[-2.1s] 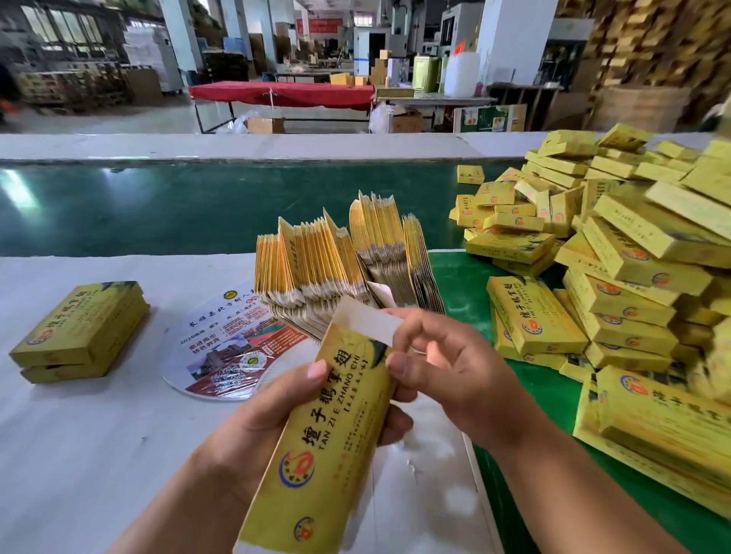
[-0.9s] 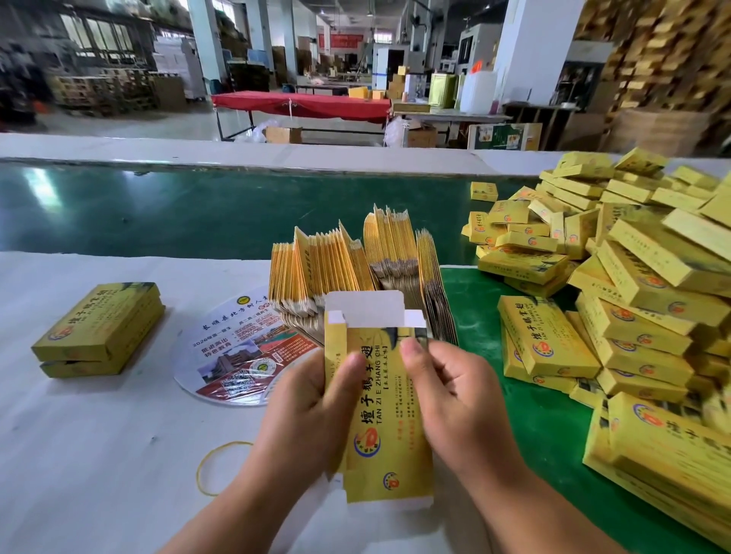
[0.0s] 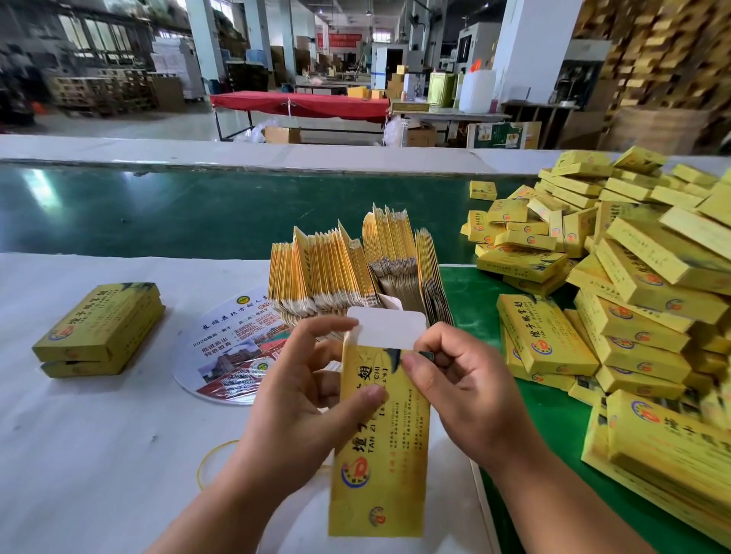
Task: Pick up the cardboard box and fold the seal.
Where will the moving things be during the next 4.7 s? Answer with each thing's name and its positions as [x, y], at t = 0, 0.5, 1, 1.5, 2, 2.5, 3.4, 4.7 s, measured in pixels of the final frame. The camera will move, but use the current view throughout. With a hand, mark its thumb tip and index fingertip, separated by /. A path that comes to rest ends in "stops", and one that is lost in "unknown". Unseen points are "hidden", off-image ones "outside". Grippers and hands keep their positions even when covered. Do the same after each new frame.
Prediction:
yellow cardboard box: [382, 428] [388, 435] [378, 451] [379, 460] [358, 458] [375, 373] [365, 371] [369, 374]
left hand: [380, 391]/[354, 329] [372, 375]/[356, 336] [370, 375]/[360, 346] [360, 358]/[350, 371] [360, 372]/[366, 362] [416, 423]/[360, 333] [381, 417]/[354, 320] [355, 370]/[352, 336]
right hand: [403, 356]/[413, 377] [400, 358]/[408, 308] [395, 373]/[392, 349] [396, 367]/[379, 348] [385, 378]/[382, 376] [408, 339]/[408, 344] [400, 339]/[397, 358] [388, 369]/[384, 356]

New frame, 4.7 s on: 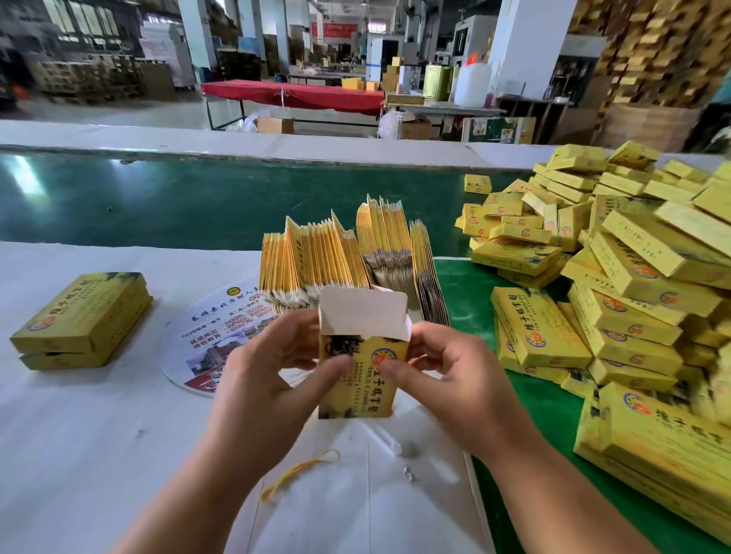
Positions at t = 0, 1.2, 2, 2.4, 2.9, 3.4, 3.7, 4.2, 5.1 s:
yellow cardboard box: [362, 366] [369, 365] [363, 376] [364, 381] [366, 385] [369, 390] [368, 387] [367, 374] [350, 369]
left hand: [348, 362]/[344, 327] [350, 353]/[334, 304] [347, 348]/[357, 353] [339, 348]/[320, 280] [340, 345]/[342, 315] [345, 348]/[348, 345] [349, 345]/[348, 319] [392, 396]/[358, 321] [379, 388]/[338, 318]
right hand: [382, 361]/[377, 348] [391, 357]/[379, 338] [396, 361]/[383, 342] [401, 343]/[386, 322] [401, 341]/[410, 298] [395, 349]/[387, 337] [388, 346]/[390, 340] [371, 343]/[378, 339] [365, 356]/[354, 322]

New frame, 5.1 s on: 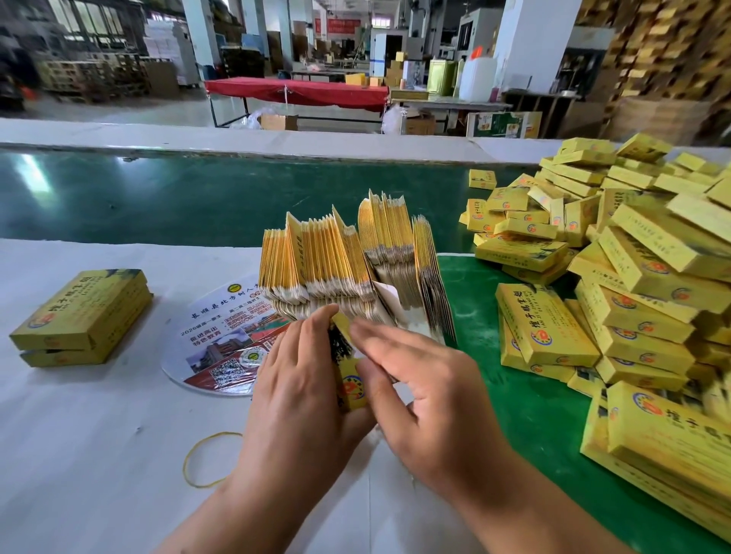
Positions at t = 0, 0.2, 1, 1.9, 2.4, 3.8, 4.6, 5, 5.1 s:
yellow cardboard box: [349, 368] [348, 365] [359, 396] [359, 405] [352, 413] [351, 401] stops
left hand: [379, 387]/[338, 315] [379, 382]/[339, 293] [355, 343]/[354, 346] [349, 349]/[357, 348] [338, 345]/[351, 358] [331, 335]/[340, 355] [344, 366]/[335, 342] [362, 370]/[339, 330] [361, 377]/[341, 330]
right hand: [365, 354]/[354, 320] [360, 352]/[354, 310] [369, 350]/[355, 329] [380, 368]/[361, 344] [362, 398]/[346, 354] [390, 370]/[372, 346] [387, 367]/[367, 338] [384, 364]/[368, 334] [382, 362]/[371, 334]

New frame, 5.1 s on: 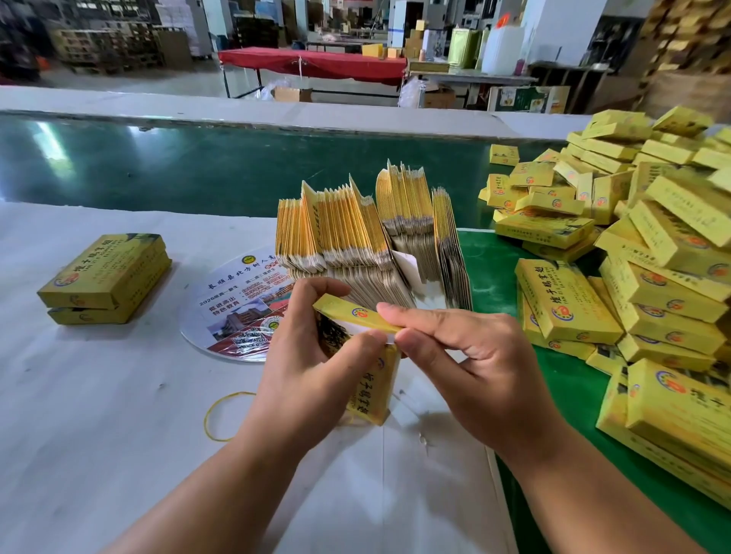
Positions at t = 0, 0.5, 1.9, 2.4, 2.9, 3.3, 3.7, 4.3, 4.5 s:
yellow cardboard box: [363, 363] [360, 363] [384, 346] [380, 350] [381, 353] [384, 349] [386, 358] [384, 363] [382, 366]
left hand: [380, 340]/[359, 294] [354, 336]/[367, 308] [416, 338]/[379, 333] [415, 351]/[411, 344] [413, 349]/[417, 337] [413, 348]/[413, 336] [403, 328]/[392, 324] [398, 311]/[382, 306] [397, 308]/[377, 304]
right hand: [401, 326]/[390, 299] [393, 332]/[382, 299] [429, 311]/[404, 297] [432, 314]/[393, 289] [435, 309]/[401, 277] [419, 319]/[397, 290] [421, 321]/[398, 292] [411, 324]/[396, 298] [414, 318]/[398, 297]

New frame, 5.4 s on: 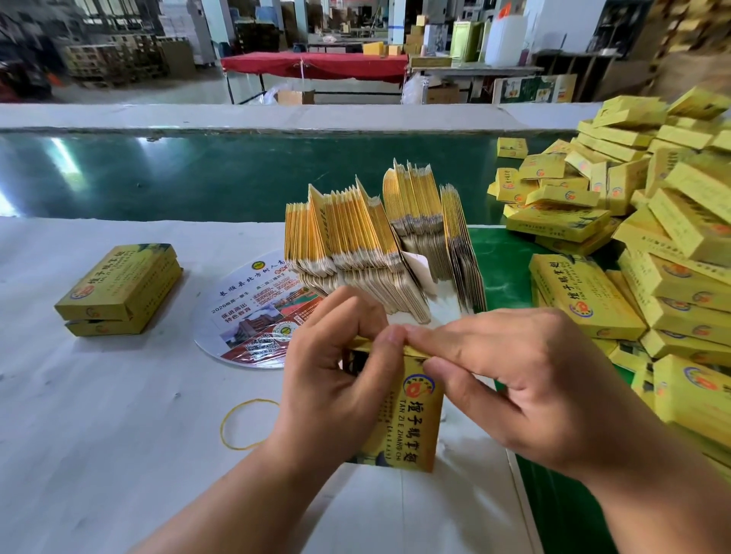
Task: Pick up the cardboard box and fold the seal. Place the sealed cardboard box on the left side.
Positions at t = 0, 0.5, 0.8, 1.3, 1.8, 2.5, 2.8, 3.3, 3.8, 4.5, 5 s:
yellow cardboard box: [400, 406] [436, 354] [418, 356] [121, 269] [129, 261] [123, 260] stops
yellow cardboard box: hidden hidden hidden hidden hidden [470, 241] [505, 218] [395, 379] [372, 393] [377, 407] [382, 378]
left hand: [393, 319]/[375, 353] [411, 344]/[416, 329] [393, 332]/[400, 333] [69, 256]/[98, 292] [88, 250]/[86, 282] [389, 269]/[385, 289] [352, 287]/[350, 298] [362, 270]/[431, 310] [366, 336]/[439, 305] [434, 365]/[476, 341] [408, 363]/[438, 336]
right hand: [428, 356]/[397, 321] [486, 281]/[467, 268] [469, 289]/[450, 292] [414, 337]/[413, 359] [416, 331]/[422, 358] [500, 282]/[495, 297] [557, 260]/[558, 264] [485, 272]/[474, 258] [428, 339]/[418, 321] [414, 354]/[428, 351] [430, 320]/[424, 287]

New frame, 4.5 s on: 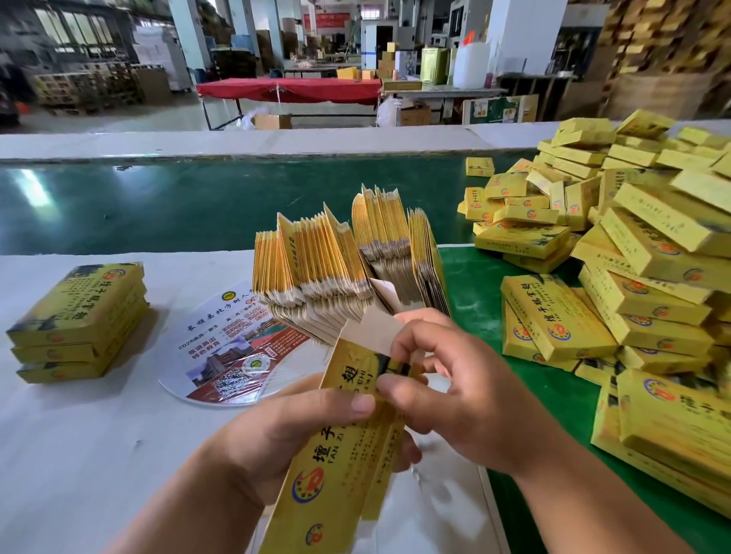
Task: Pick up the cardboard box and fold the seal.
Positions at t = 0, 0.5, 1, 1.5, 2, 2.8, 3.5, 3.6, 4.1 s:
yellow cardboard box: [340, 445] [345, 414] [377, 398] [384, 400] [378, 398] [383, 421] [386, 429] [384, 429] [363, 454]
left hand: [395, 398]/[438, 369] [365, 401]/[403, 365] [366, 335]/[380, 355] [329, 311]/[353, 351] [379, 363]/[387, 354] [386, 371]/[351, 311] [376, 354]/[362, 346] [378, 352]/[351, 296] [367, 357]/[352, 349]
right hand: [378, 386]/[393, 381] [390, 351]/[387, 315] [402, 323]/[423, 372] [414, 315]/[427, 371] [407, 330]/[411, 288] [408, 334]/[425, 372] [404, 338]/[409, 324] [406, 339]/[414, 281] [401, 348]/[377, 335]

